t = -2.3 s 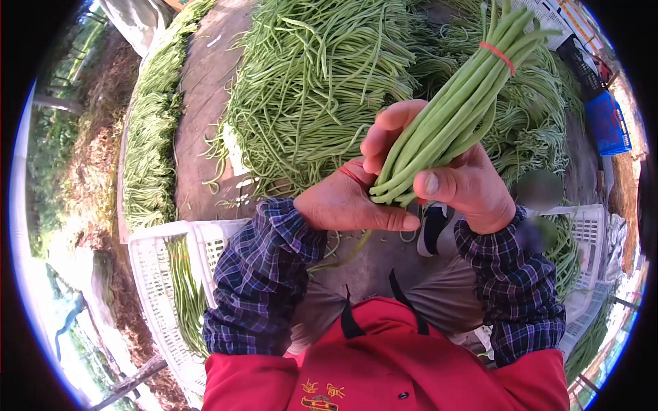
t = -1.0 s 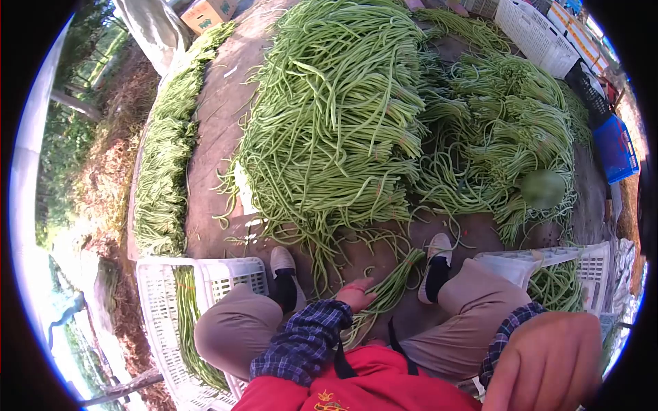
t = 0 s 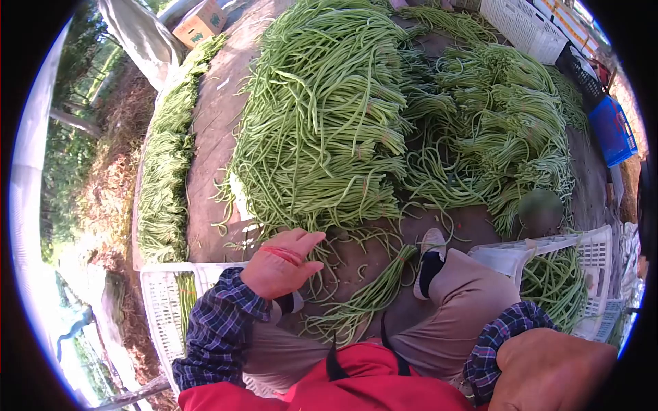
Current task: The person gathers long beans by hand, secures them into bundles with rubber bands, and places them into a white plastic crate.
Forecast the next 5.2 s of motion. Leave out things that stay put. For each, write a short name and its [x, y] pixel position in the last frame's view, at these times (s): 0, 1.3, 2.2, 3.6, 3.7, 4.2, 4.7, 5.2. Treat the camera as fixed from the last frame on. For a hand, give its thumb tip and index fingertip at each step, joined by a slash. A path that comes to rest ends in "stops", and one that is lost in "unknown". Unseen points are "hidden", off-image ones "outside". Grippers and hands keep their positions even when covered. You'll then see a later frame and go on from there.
thick bundle of long beans with red rubber band: hidden hidden [362, 152] [403, 230] [376, 341] [228, 336] [190, 251] [237, 221]
left hand: [320, 267]/[324, 236] [339, 262]/[348, 251] [302, 233]/[309, 219] [246, 250]/[221, 189] [224, 238]/[214, 173] [222, 353]/[339, 268] [180, 273]/[247, 247] [233, 223]/[308, 218]

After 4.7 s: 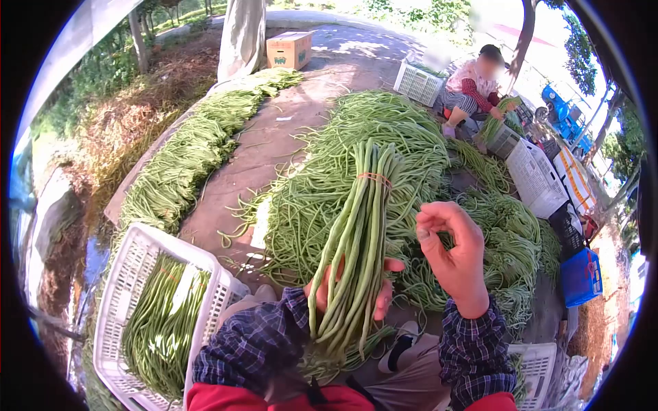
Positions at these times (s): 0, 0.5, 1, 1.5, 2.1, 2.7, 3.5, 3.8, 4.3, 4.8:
thick bundle of long beans with red rubber band: [357, 252] [381, 249] [377, 251] [386, 242] [351, 226] [398, 220] [374, 213] [395, 212] [435, 231] [413, 228]
few loose long beans: hidden hidden [438, 272] [422, 224] [445, 269] [421, 254] [439, 267] [455, 265] [482, 257] [454, 248]
left hand: [343, 263]/[404, 266] [374, 249]/[410, 267] [376, 251]/[404, 266] [385, 258]/[404, 261] [350, 212]/[375, 214] [408, 253]/[399, 230] [384, 219]/[390, 223] [409, 243]/[401, 226] [428, 284]/[431, 240] [419, 268]/[416, 234]
right hand: [422, 227]/[428, 206] [404, 243]/[413, 209] [437, 221]/[416, 210] [417, 227]/[418, 206] [446, 241]/[438, 232] [414, 238]/[428, 220] [435, 240]/[429, 226] [451, 222]/[445, 215] [467, 232]/[470, 217] [438, 229]/[439, 208]

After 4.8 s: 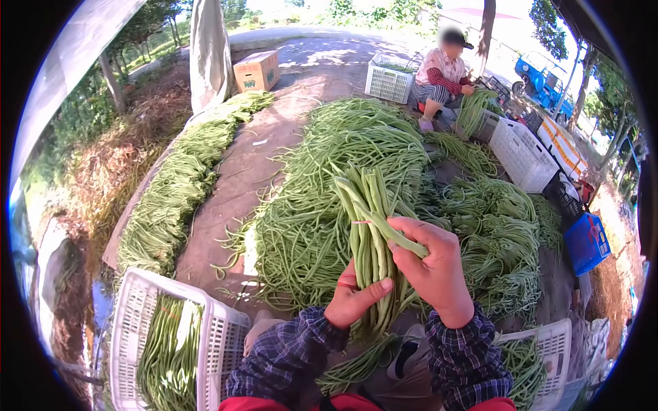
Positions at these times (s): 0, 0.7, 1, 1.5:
thick bundle of long beans with red rubber band: [373, 247] [352, 236] [360, 241] [384, 255]
few loose long beans: [416, 262] [411, 290] [508, 303] [606, 352]
left hand: [387, 284]/[382, 249] [356, 245]/[358, 233] [354, 241]/[368, 237] [370, 246]/[390, 241]
right hand: [396, 245]/[394, 224] [405, 284]/[401, 270] [558, 253]/[553, 237] unknown

